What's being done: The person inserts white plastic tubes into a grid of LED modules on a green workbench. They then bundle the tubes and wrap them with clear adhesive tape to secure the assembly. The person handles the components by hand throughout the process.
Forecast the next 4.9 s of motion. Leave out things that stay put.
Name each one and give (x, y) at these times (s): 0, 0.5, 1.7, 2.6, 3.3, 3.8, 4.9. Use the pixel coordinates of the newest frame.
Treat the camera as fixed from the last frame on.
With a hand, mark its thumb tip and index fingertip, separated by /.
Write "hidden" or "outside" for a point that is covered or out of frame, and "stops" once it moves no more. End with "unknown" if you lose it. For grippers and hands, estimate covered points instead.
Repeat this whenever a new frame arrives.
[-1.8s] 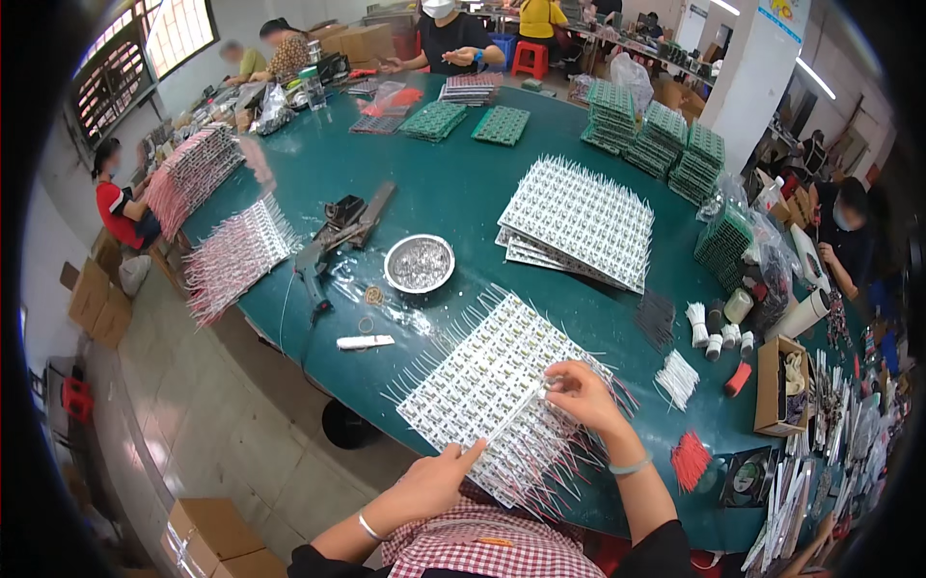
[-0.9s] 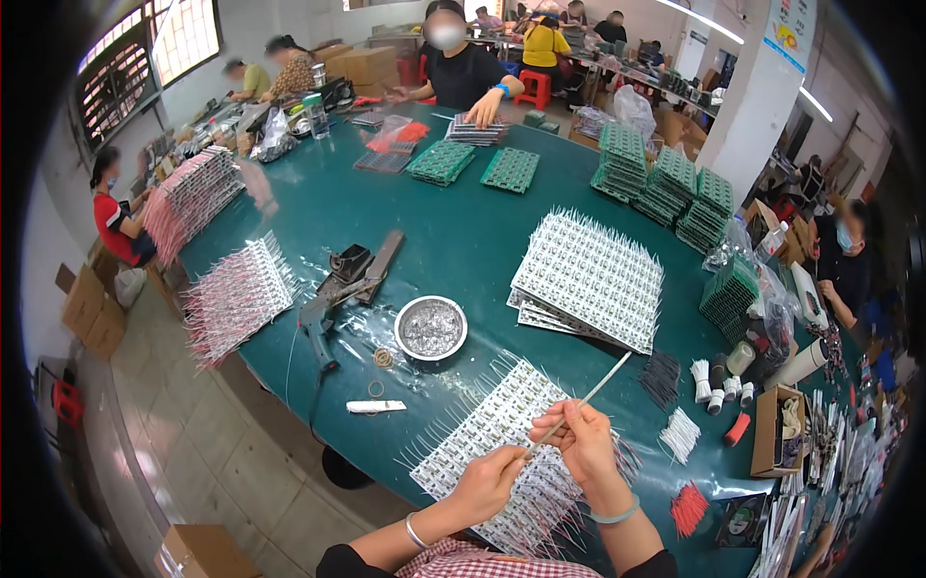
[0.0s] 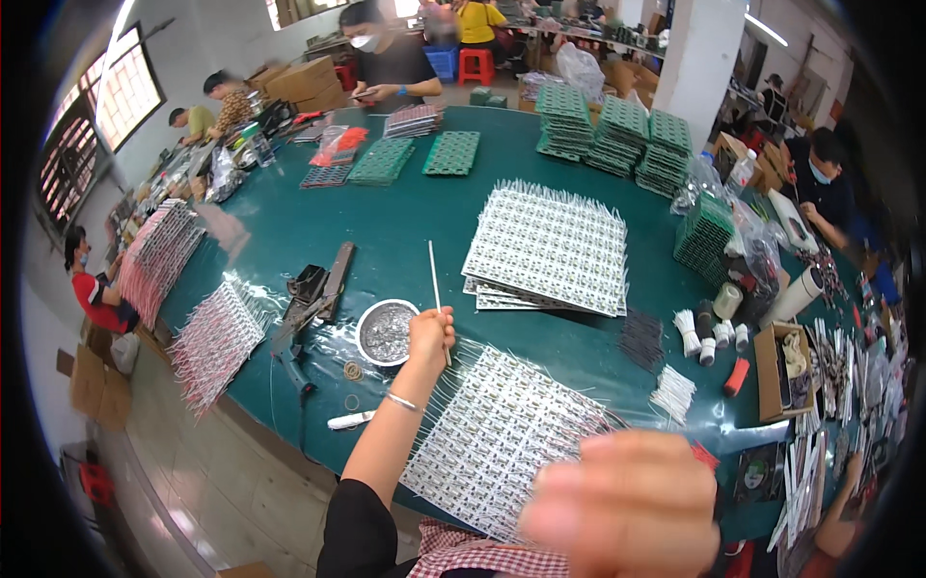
long thin white strip: (437, 296) (447, 283) (448, 278) (448, 278) (436, 269) (436, 292) (498, 453)
roll of clear tape: (728, 299) (728, 299) (728, 299) (732, 301) (626, 347) (588, 333) (588, 334)
left hand: (446, 316)/(450, 309) (459, 303)/(461, 296) (487, 422)/(501, 422) (466, 460)/(477, 462) (446, 300)/(431, 284) (433, 333)/(430, 327) (455, 505)/(456, 501)
right hand: (536, 539)/(534, 523) outside (681, 430)/(676, 427) (718, 304)/(740, 294) (614, 367)/(642, 328) (576, 348)/(603, 320) (547, 439)/(544, 434)

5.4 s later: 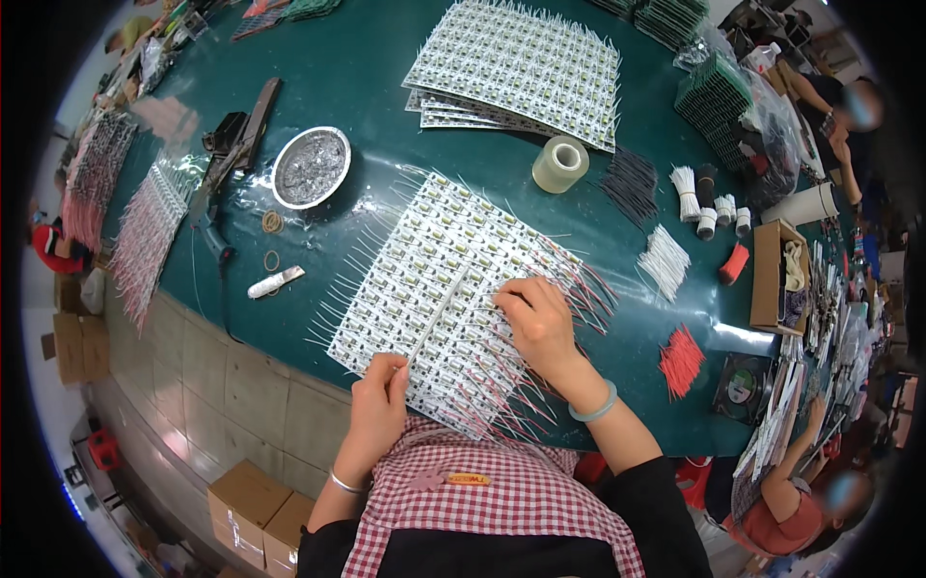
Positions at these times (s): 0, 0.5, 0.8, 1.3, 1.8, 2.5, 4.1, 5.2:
long thin white strip: (441, 305) (448, 301) (457, 294) (480, 265) (497, 244) (500, 260) (513, 289) (590, 355)
left hand: (402, 371)/(403, 366) (405, 368)/(404, 361) (412, 354)/(411, 348) (435, 324)/(433, 317) (449, 303)/(447, 297) (456, 319)/(464, 304) (478, 326)/(492, 295) (492, 337)/(488, 324)
right hand: (514, 311)/(505, 300) (512, 308)/(506, 302) (509, 305)/(507, 301) (509, 307)/(504, 299) (508, 307)/(504, 299) (515, 312)/(507, 302) (541, 251)/(544, 250) (609, 281)/(617, 301)

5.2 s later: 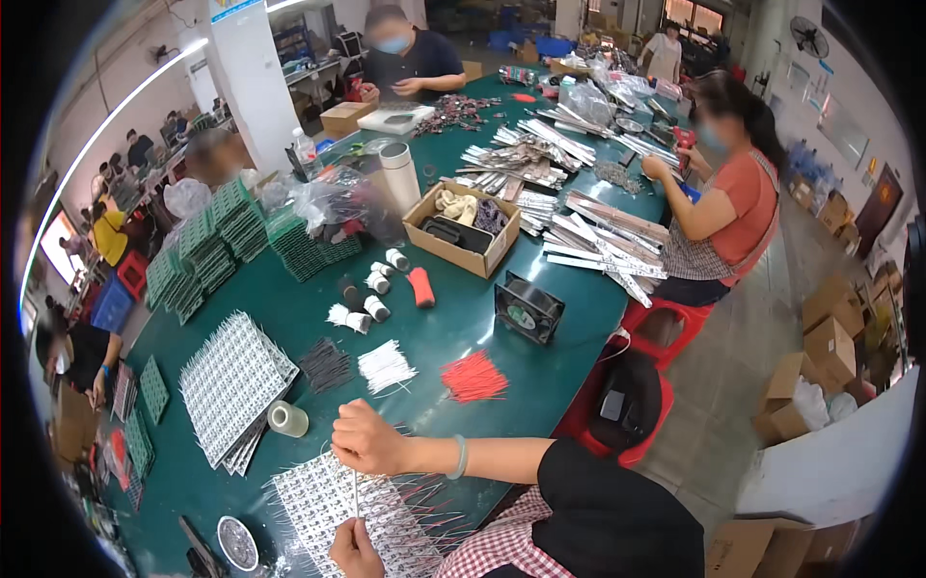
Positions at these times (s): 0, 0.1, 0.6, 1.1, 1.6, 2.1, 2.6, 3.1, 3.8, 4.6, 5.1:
long thin white strip: (356, 494) (359, 490) (386, 448) (396, 441) (445, 373) (521, 356) (540, 360) (562, 364) (555, 346) (528, 356) (483, 360)
left hand: (358, 526)/(358, 520) (361, 522)/(362, 517) (381, 502)/(382, 501) (396, 493)/(398, 493) (441, 440)/(448, 445) (504, 431)/(507, 439) (522, 422)/(527, 436) (535, 423)/(535, 436) (536, 417)/(547, 433) (510, 422)/(525, 427) (480, 439)/(493, 443)
right hand: (337, 449)/(352, 449) (343, 445)/(357, 445) (372, 458)/(389, 455) (389, 439)/(407, 441) (479, 337)/(468, 326) (554, 310)/(543, 324) (576, 314)/(565, 336) (602, 306)/(589, 327) (583, 297)/(563, 302) (540, 314)/(527, 322) (488, 313)/(477, 338)

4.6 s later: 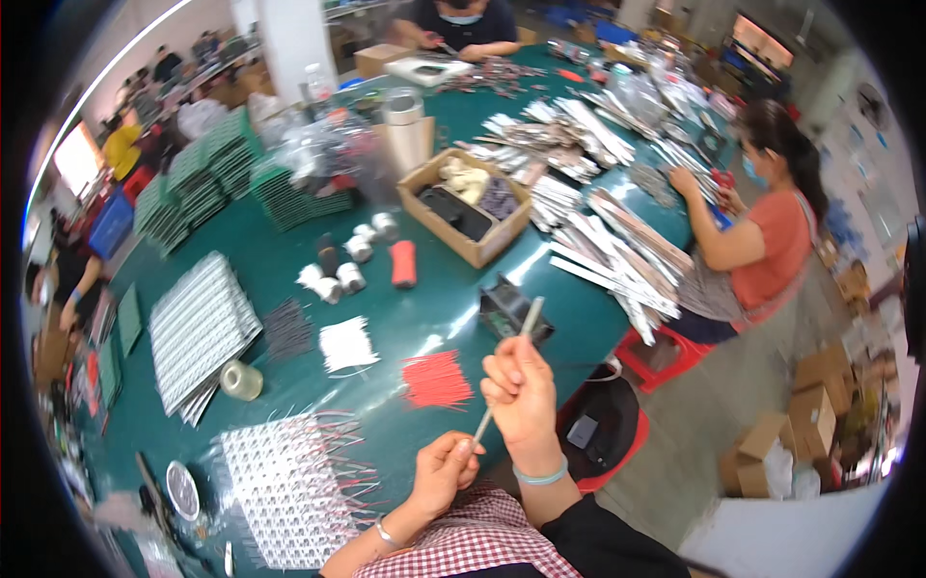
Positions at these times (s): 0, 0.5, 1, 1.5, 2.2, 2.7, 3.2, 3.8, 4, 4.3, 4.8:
long thin white strip: (506, 376) (449, 375) (315, 411) (248, 412) (202, 432) stops
left hand: (468, 443)/(482, 450) (430, 455)/(443, 460) (336, 481)/(356, 485) (306, 506)/(321, 503) (211, 453)/(216, 462) (121, 419)/(124, 417) (138, 388)/(143, 399) (154, 401)/(153, 401) (151, 404)/(147, 407) (149, 408)/(145, 411) (160, 414)/(157, 417)
right hand: (530, 338)/(513, 345) (467, 328)/(447, 355) (294, 425)/(293, 450) (249, 475)/(250, 492) (282, 473)/(269, 447) (308, 443)/(299, 429) (324, 412)/(319, 404) (311, 414)/(306, 408) (312, 414)/(307, 409) (315, 421)/(309, 416) (322, 427)/(316, 420)

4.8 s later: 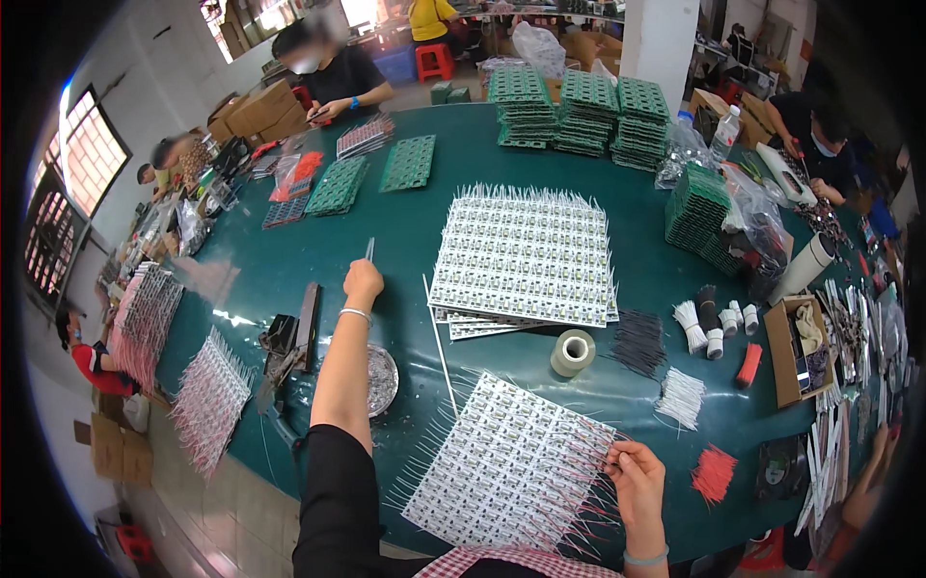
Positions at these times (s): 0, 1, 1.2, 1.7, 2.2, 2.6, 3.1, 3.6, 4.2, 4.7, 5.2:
bunch of short white strips: (368, 262) (715, 476) (718, 492) (703, 501) (691, 518) (686, 518) (687, 517) (681, 518) (677, 513) (679, 516) (678, 525)
short thin white strip: hidden hidden (726, 485) (707, 488) (655, 504) (676, 508) stops
left hand: (374, 274)/(365, 272) (684, 495)/(679, 497) (691, 501)/(684, 501) (676, 508)/(671, 510) (626, 517)/(614, 518) (652, 525)/(650, 520) (659, 530)/(654, 528) (656, 529)/(651, 527) (661, 524)/(655, 522) (667, 523)/(663, 522) (649, 508)/(637, 511)
right hand: (624, 456)/(620, 446) (723, 481)/(716, 467) (729, 486)/(724, 473) (717, 493)/(710, 481) (709, 504)/(703, 495) (704, 506)/(698, 494) (701, 511)/(695, 496) (697, 513)/(692, 496) (695, 508)/(687, 489) (690, 514)/(678, 495) (688, 513)/(687, 494)

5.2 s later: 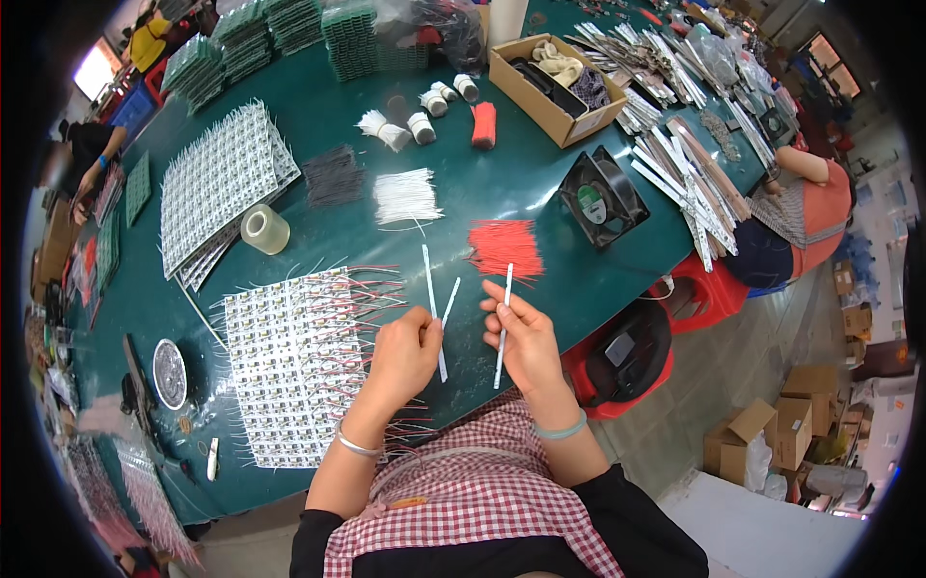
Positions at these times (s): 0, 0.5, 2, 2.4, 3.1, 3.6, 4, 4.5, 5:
bunch of short white strips: (503, 325) (492, 330) (489, 326) (481, 328) (504, 326) (485, 318) (476, 321) stops
short thin white strip: (447, 309) (447, 309) (441, 326) (445, 356) (469, 313) hidden hidden hidden hidden
left hand: (440, 326)/(434, 336) (458, 349)/(448, 356) (431, 376)/(421, 384) (429, 382)/(417, 388) (451, 353)/(444, 349) (476, 341)/(469, 332) (468, 343)/(462, 331) (466, 352)/(463, 337) (465, 348)/(465, 346)
right hand: (502, 306)/(488, 287) (491, 312)/(478, 293) (498, 304)/(488, 285) (489, 309)/(483, 294) (514, 310)/(506, 298) (493, 316)/(481, 299) (478, 327)/(465, 309) (470, 336)/(460, 322) (475, 319)/(465, 306)

